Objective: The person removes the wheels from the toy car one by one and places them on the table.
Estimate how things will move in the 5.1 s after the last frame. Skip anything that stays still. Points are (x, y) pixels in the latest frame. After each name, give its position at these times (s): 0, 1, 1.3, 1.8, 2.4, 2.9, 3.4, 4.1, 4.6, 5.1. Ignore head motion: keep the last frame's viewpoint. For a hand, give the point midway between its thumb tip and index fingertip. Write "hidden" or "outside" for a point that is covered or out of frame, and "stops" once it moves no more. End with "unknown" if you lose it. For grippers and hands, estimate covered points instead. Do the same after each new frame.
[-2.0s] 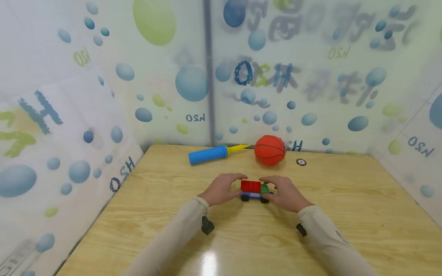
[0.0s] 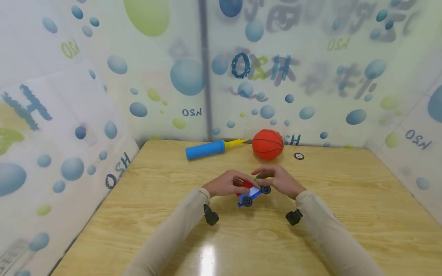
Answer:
toy block car: (251, 191) (246, 184) (246, 183) (243, 183) (243, 181) (243, 180) (240, 178) (240, 178) (237, 177) (235, 176)
black toy wheel: (267, 189) (259, 179) (259, 178) (257, 178) (256, 179) (262, 176) (269, 185) (271, 180) (270, 181) hidden
black toy wheel: (247, 202) (245, 196) (246, 195) (243, 194) (242, 193) (240, 192) (237, 190) (238, 190) (236, 188) (236, 186)
left hand: (250, 189) (249, 185) (250, 184) (249, 183) (248, 182) (247, 180) (244, 179) (243, 180) (239, 177) (238, 173)
right hand: (251, 177) (255, 176) (253, 177) (250, 179) (250, 182) (256, 177) (265, 187) (267, 182) (266, 180) (252, 186)

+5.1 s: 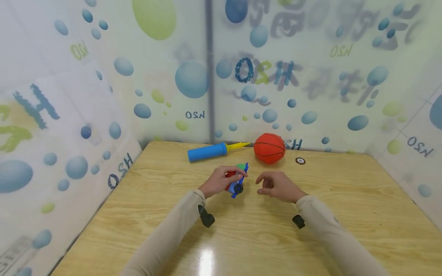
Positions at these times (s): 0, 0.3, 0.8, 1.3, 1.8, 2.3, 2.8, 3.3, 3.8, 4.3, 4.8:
black toy wheel: (238, 189) (238, 187) (238, 185) (239, 186) (240, 187) (242, 192) (259, 183) (287, 189) (282, 185) stops
left hand: (240, 175) (240, 173) (238, 169) (239, 167) (240, 170) (243, 174) (236, 167) (237, 169) stops
right hand: (253, 189) (243, 189) (234, 186) (230, 189) (231, 190) (232, 196) (253, 187) (281, 191) (278, 188) (277, 188) (275, 182)

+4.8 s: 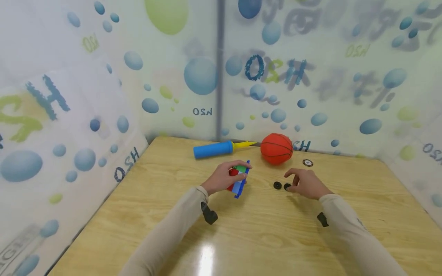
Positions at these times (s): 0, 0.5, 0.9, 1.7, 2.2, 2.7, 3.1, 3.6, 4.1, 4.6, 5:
toy block car: (238, 179) (241, 178) (244, 179) (244, 175) (246, 174) (250, 178) (251, 180) (250, 181) (248, 184) (245, 180) (247, 180)
left hand: (246, 171) (246, 167) (242, 164) (241, 166) (241, 165) (243, 169) (248, 173) (249, 178) (249, 181) (248, 176) (250, 175)
right hand: (282, 184) (268, 169) (248, 179) (235, 190) (239, 180) (251, 172) (256, 171) (254, 171) (257, 171) (253, 180) (252, 178)

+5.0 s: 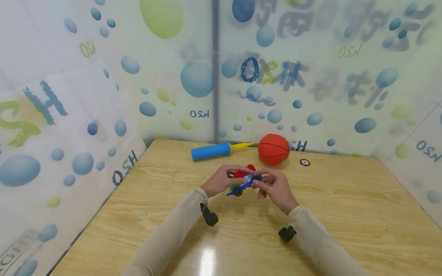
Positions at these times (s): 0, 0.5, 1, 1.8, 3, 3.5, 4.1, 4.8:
toy block car: (244, 180) (245, 180) (243, 176) (237, 173) stops
black toy wheel: (257, 179) (258, 180) (262, 177) (295, 187) stops
left hand: (247, 176) (250, 175) (247, 171) (239, 167) (243, 168) (244, 169) (242, 166) (242, 165)
right hand: (249, 178) (250, 179) (255, 179) (289, 189) (290, 190) (284, 184) (241, 184) (232, 184)

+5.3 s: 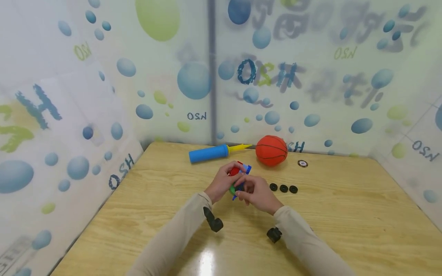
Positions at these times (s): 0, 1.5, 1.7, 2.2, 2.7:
black toy wheel: (240, 187) (305, 189) stops
left hand: (241, 172) (241, 183) (242, 184) (243, 184) (246, 179)
right hand: (231, 190) (298, 191) stops

